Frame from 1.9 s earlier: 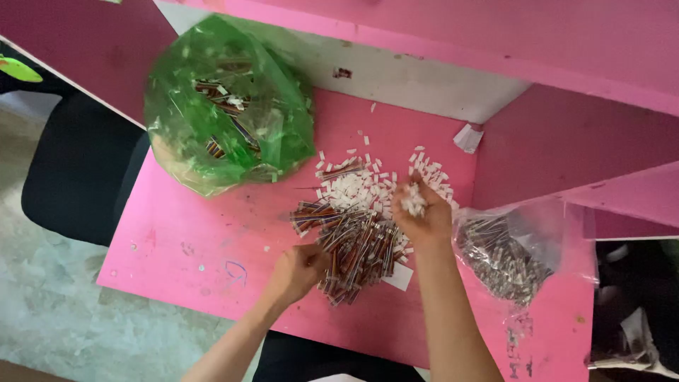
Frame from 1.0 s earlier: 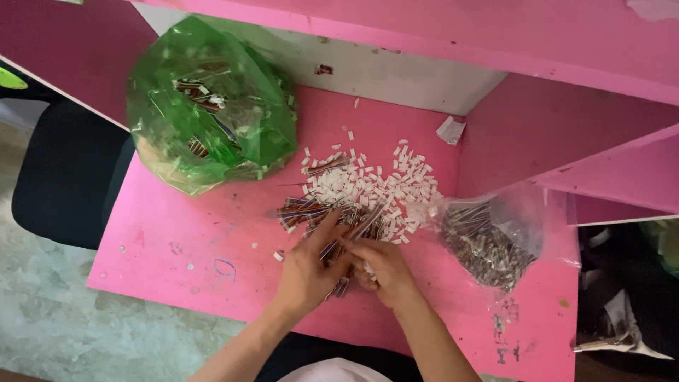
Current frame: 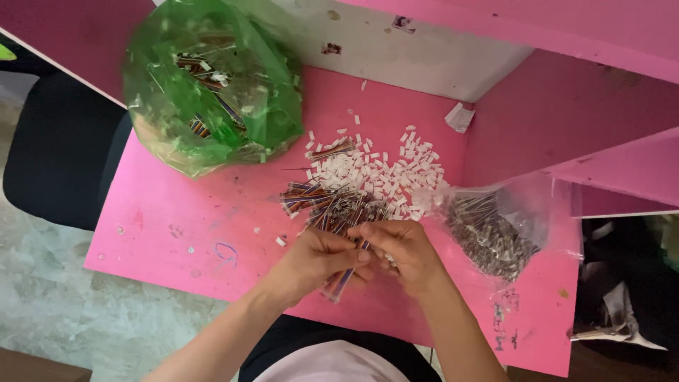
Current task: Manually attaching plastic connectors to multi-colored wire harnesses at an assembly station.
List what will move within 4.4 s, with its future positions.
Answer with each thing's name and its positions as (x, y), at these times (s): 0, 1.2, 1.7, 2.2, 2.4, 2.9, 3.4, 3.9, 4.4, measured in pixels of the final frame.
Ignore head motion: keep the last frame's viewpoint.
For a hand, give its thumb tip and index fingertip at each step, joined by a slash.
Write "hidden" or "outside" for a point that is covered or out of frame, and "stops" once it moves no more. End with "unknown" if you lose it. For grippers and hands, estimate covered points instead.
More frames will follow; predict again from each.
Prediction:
handful of white plastic connectors: (389, 259) (392, 267) (397, 276) (388, 273) (388, 276) (398, 279) (406, 279) (401, 259) (394, 258)
multi-colored wire harness: (348, 272) (354, 252) (359, 254) (355, 254) (351, 256) (329, 268) (340, 263) (343, 256) (342, 250)
left hand: (364, 256)/(371, 264) (356, 255)/(365, 261) (363, 259)/(373, 267) (362, 260)/(369, 268) (359, 263)/(370, 268) (357, 264)/(353, 276) (358, 265)/(354, 275) (356, 258)/(348, 268) (348, 259)/(343, 266)
right hand: (367, 231)/(354, 237) (379, 246)/(372, 239) (383, 251)/(372, 252) (376, 246)/(366, 247) (377, 252)/(361, 258) (383, 258)/(368, 251) (382, 261)/(369, 251) (373, 261)/(365, 250) (369, 257)/(363, 248)

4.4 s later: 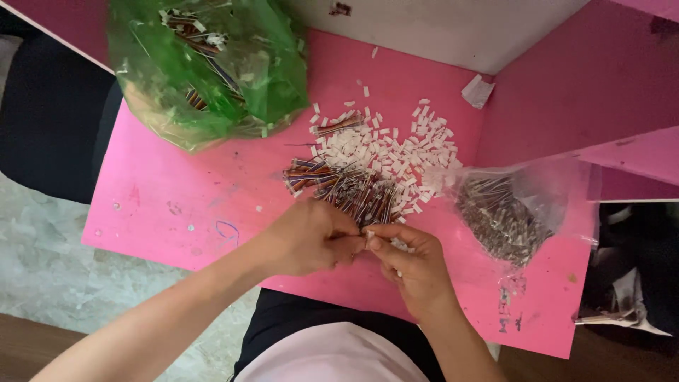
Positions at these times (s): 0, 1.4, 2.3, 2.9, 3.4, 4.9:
handful of white plastic connectors: (400, 245) (391, 248) (382, 262) (386, 265) hidden (392, 259)
multi-colored wire harness: (346, 238) (345, 237) (342, 226) (256, 206) stops
multi-colored wire harness: hidden hidden hidden hidden (345, 218) (351, 240)
left hand: (352, 246)/(346, 254) (345, 241)/(340, 245) (349, 238)/(352, 225) (327, 236)/(311, 216) (351, 239)/(360, 236) (357, 241)/(368, 248)
right hand: (374, 244)/(368, 233) (363, 242)/(359, 234) (362, 231)/(358, 224) (373, 233)/(360, 245) (350, 255)/(347, 260) (383, 233)/(359, 225)

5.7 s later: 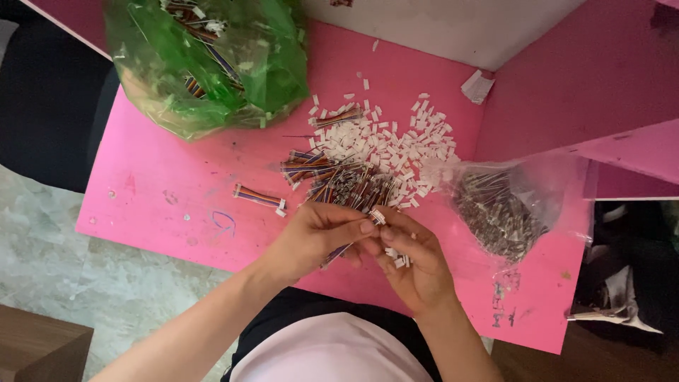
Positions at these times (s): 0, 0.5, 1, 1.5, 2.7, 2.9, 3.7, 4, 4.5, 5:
handful of white plastic connectors: (398, 257) (409, 260) (410, 264) (405, 261) (408, 236) (401, 241) (395, 242) (367, 261) (378, 249) (385, 251)
multi-colored wire harness: (346, 246) (339, 249) (339, 246) (337, 244) (347, 229) (346, 231) (262, 184) stops
multi-colored wire harness: hidden hidden hidden hidden hidden hidden hidden (338, 216) (341, 219) (344, 249)
left hand: (367, 226)/(380, 235) (366, 244)/(364, 256) (363, 243)/(362, 254) (359, 241)/(358, 252) (360, 237)/(354, 243) (354, 241)/(353, 242) (338, 239)/(313, 225) (338, 231)/(327, 242) (330, 192)/(349, 191) (362, 226)/(369, 233)
right hand: (393, 231)/(377, 214) (394, 233)/(376, 230) (393, 235)/(375, 226) (389, 236)/(372, 227) (375, 233)/(370, 222) (370, 238)/(366, 227) (384, 216)/(371, 220) (349, 237)/(352, 252) (350, 246)/(349, 250) (374, 209)/(366, 213)

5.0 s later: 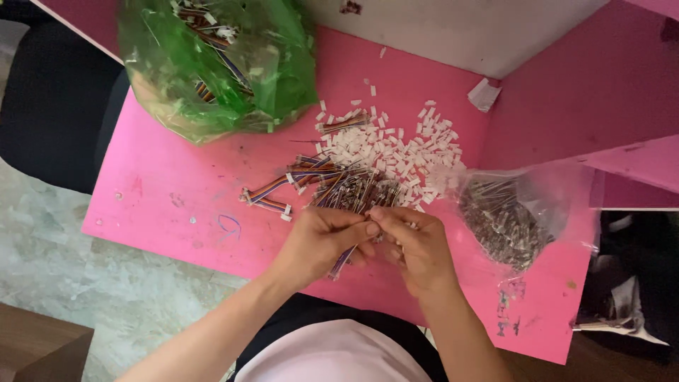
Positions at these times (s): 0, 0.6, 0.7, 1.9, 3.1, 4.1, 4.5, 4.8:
handful of white plastic connectors: (389, 254) (398, 256) (397, 252) (408, 269) (398, 247) (390, 246) (381, 259) (415, 243)
multi-colored wire harness: (349, 251) (358, 240) (357, 237) (344, 254) (348, 240) (341, 233) (331, 229) (260, 197)
left hand: (367, 229)/(374, 236) (364, 240)/(371, 249) (363, 242)/(371, 252) (361, 255)/(356, 268) (354, 246)/(347, 258) (350, 245)/(350, 249) (329, 231)/(330, 231) (309, 204)/(304, 191)
right hand: (379, 212)/(371, 216) (393, 231)/(368, 217) (395, 231)/(365, 218) (388, 248)/(375, 241) (368, 248)/(364, 237) (371, 240)/(365, 234) (361, 232)/(358, 225) (419, 205)/(396, 219)

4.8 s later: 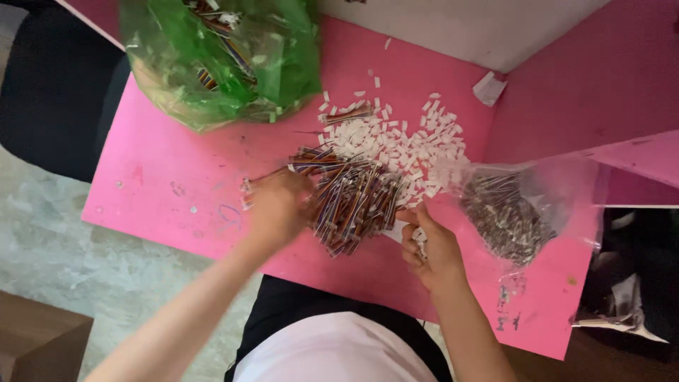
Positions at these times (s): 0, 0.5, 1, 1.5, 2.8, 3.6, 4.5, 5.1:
handful of white plastic connectors: (420, 243) (369, 262) hidden hidden (416, 274) (406, 245) hidden hidden
multi-colored wire harness: hidden (352, 219) (348, 239) (366, 232) (354, 255) (359, 237) (309, 202) (270, 163)
left hand: (314, 201)/(309, 189) (342, 231)/(340, 237) (345, 206)/(361, 209) (373, 236)/(372, 242) (367, 253)/(365, 266) (364, 238)/(364, 252) (321, 210)/(322, 209) (341, 226)/(329, 229)
right hand: (425, 204)/(402, 218) (356, 235)/(349, 243) (354, 268)/(350, 268) (382, 216)/(375, 218) (396, 251)/(379, 239) (382, 241)/(376, 232) (384, 232)/(377, 226) (364, 247)/(362, 258)

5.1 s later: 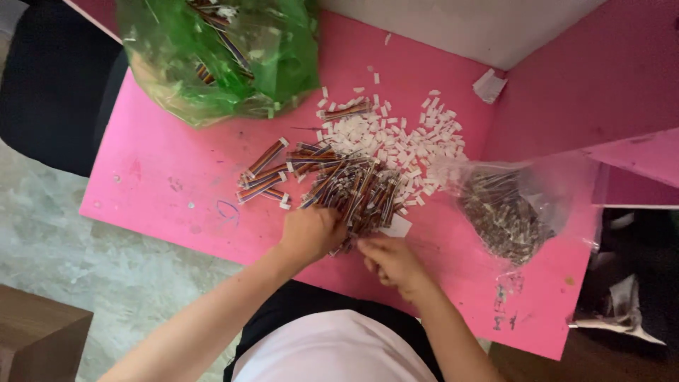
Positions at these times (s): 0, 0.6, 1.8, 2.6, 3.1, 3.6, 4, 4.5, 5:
handful of white plastic connectors: hidden hidden (418, 254) (410, 244) (413, 249) (423, 267) (412, 244) (404, 240) hidden
multi-colored wire harness: hidden (363, 219) (358, 244) (364, 240) (342, 251) (353, 245) (356, 230) (353, 229) (349, 226)
left hand: (342, 223)/(330, 226) (366, 226)/(375, 226) (374, 232)/(383, 238) (377, 244)/(385, 253) (367, 250)/(367, 262) (372, 249)/(368, 257) (361, 242)/(352, 249) (350, 242)/(346, 247) (353, 231)/(347, 234)
right hand: (364, 243)/(362, 255) (367, 248)/(360, 250) (404, 223)/(392, 210) (397, 254)/(385, 234) (395, 253)/(384, 239) (397, 248)/(385, 237) (378, 243)/(377, 233) (372, 238)/(371, 228) (379, 239)/(371, 228)

